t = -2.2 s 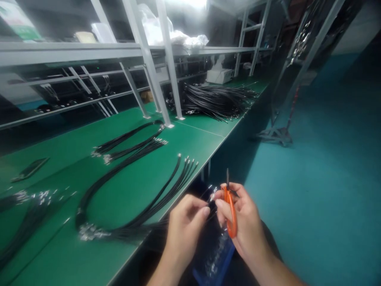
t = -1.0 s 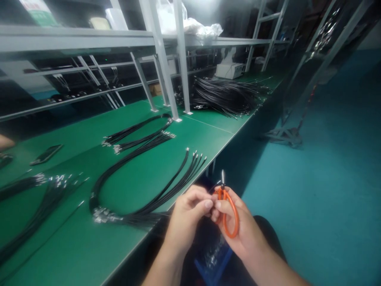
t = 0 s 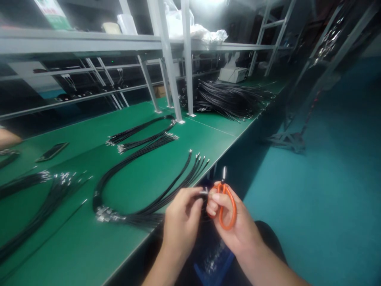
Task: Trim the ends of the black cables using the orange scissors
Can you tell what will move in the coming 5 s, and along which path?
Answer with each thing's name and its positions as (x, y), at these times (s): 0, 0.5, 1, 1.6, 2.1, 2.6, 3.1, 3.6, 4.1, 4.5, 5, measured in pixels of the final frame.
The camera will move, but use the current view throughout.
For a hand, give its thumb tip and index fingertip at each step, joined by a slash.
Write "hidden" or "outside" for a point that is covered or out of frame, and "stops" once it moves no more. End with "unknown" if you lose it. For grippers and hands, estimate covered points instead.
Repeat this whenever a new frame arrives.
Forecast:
orange-handled scissors: (226, 201) (224, 201) (223, 207) (224, 234) (224, 230) (229, 235) (229, 233) (232, 235) (231, 233) (213, 198) (240, 199)
left hand: (196, 199)/(201, 193) (203, 203)/(203, 206) (200, 203)/(199, 206) (200, 203)/(200, 202) (203, 202)/(203, 201) (201, 201)/(202, 203) (202, 202)/(204, 205) (200, 202)/(203, 203) (204, 200)/(208, 201) (191, 194)/(193, 192) (195, 187)/(198, 183)
right hand: (211, 194)/(215, 189) (206, 195)/(218, 182) (213, 210)/(217, 194) (199, 224)/(205, 218) (200, 221)/(209, 219) (205, 227)/(211, 224) (204, 223)/(211, 223) (206, 224)/(211, 227) (208, 228)/(216, 223) (207, 194)/(207, 189) (222, 190)/(230, 186)

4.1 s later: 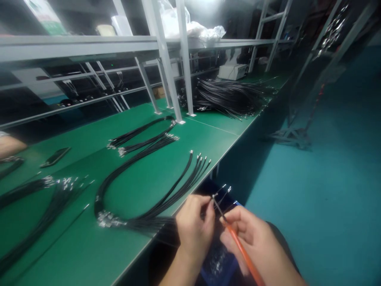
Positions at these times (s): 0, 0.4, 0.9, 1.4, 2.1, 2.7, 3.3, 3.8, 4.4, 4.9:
orange-handled scissors: (236, 240) (216, 201) (244, 201) (255, 206) (246, 207) (240, 210) (235, 213) (235, 210) (228, 207) (227, 209)
black cable with stripped ends: hidden hidden (200, 182) (233, 205) (225, 207) (221, 207) (217, 206) (213, 202) (208, 198) (208, 203)
left hand: (206, 204)/(210, 204) (193, 197)/(195, 194) (197, 190)/(199, 186) (228, 210)/(229, 213) (224, 213)/(224, 215) (219, 213)/(220, 214) (212, 204)/(213, 210) (202, 201)/(206, 195) (206, 208)/(209, 213) (206, 210)/(206, 214)
right hand: (211, 234)/(220, 228) (210, 197)/(209, 191) (225, 193)/(234, 188) (235, 195)/(243, 187) (229, 197)/(234, 190) (222, 201)/(229, 193) (218, 205)/(223, 195) (218, 201)/(223, 193) (212, 199)/(218, 192) (205, 199)/(218, 188)

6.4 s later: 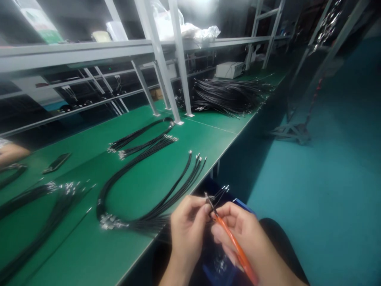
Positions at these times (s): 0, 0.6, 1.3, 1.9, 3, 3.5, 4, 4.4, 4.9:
orange-handled scissors: (231, 238) (237, 240) (238, 237) (228, 211) (236, 213) (244, 225) (243, 223) (242, 221) (241, 224)
black cable with stripped ends: (208, 202) (208, 201) (212, 200) (213, 205) (218, 201) (209, 199) stops
left hand: (204, 207)/(206, 209) (205, 205)/(206, 207) (208, 205)/(209, 206) (212, 209)/(214, 217) (211, 204)/(213, 214) (205, 203)/(200, 209) stops
right hand: (202, 228)/(211, 225) (210, 235)/(218, 233) (215, 230)/(221, 226) (210, 203)/(220, 194) (214, 200)/(225, 191) (227, 237)/(221, 225) (225, 236)/(220, 226) (220, 230)/(217, 222) (216, 229)/(218, 223)

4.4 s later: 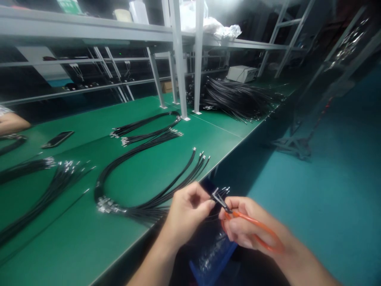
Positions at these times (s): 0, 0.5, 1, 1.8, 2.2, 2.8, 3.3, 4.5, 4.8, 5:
orange-handled scissors: (246, 222) (244, 225) (250, 214) (255, 205) (261, 208) (247, 209) (239, 213) (230, 198) (233, 201) (226, 209)
black cable with stripped ends: hidden hidden hidden (233, 185) (235, 207) (227, 208) (221, 204) (212, 196) (210, 196) (209, 198)
left hand: (209, 203)/(202, 208) (208, 200)/(203, 206) (210, 205)/(211, 206) (228, 190)/(229, 187) (230, 210)/(229, 217) (222, 211)/(224, 216) (217, 203)/(216, 209) (211, 202)/(209, 208) (209, 201)/(205, 207) (210, 203)/(205, 210)
right hand: (223, 228)/(219, 220) (218, 227)/(219, 222) (226, 212)/(233, 196) (239, 189)/(241, 187) (241, 196)/(249, 187) (231, 200)/(234, 193) (223, 204)/(226, 196) (214, 186)/(220, 181) (216, 191)/(226, 183) (210, 197)/(215, 187)

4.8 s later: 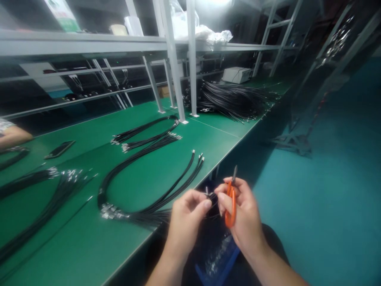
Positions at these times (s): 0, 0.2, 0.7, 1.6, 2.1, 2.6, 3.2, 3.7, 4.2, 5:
orange-handled scissors: (231, 200) (224, 208) (231, 233) (232, 234) (234, 238) (233, 239) (235, 236) (235, 239) (235, 239) (209, 208)
left hand: (208, 202)/(204, 207) (209, 203)/(205, 210) (201, 200)/(198, 201) (208, 203)/(207, 204) (207, 205)/(207, 208) (207, 205)/(207, 207) (204, 204)/(202, 205) (205, 207)/(206, 207) (206, 208)/(207, 210) (185, 194)/(187, 192)
right hand: (214, 191)/(223, 183) (209, 197)/(213, 188) (211, 227)/(216, 204) (207, 220)/(212, 225) (209, 230)/(214, 226) (212, 233)/(213, 230) (212, 230)/(214, 228) (211, 234)/(212, 228) (215, 235)/(214, 230) (204, 204)/(204, 203)

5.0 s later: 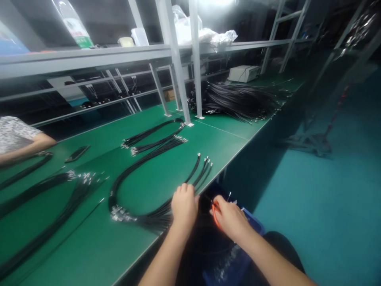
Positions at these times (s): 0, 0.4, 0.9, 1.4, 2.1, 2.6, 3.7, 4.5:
orange-handled scissors: (215, 214) (251, 210) (256, 216) (248, 218) (243, 220) (238, 215) (234, 210) (233, 232)
black cable with stripped ends: hidden (233, 193) (235, 209) (231, 211) (222, 211) (217, 207) (211, 204) (205, 202)
left hand: (191, 198)/(193, 197) (226, 196)/(230, 194) (230, 214)/(233, 220) (225, 216)/(227, 219) (219, 210)/(220, 220) (207, 207)/(209, 207) (213, 213)/(212, 217) (204, 208)/(201, 211)
right hand: (211, 210)/(210, 209) (233, 196)/(238, 192) (235, 203)/(245, 196) (230, 208)/(237, 201) (224, 211)/(229, 203) (223, 206)/(229, 200) (214, 200)/(221, 193) (217, 226)/(221, 207)

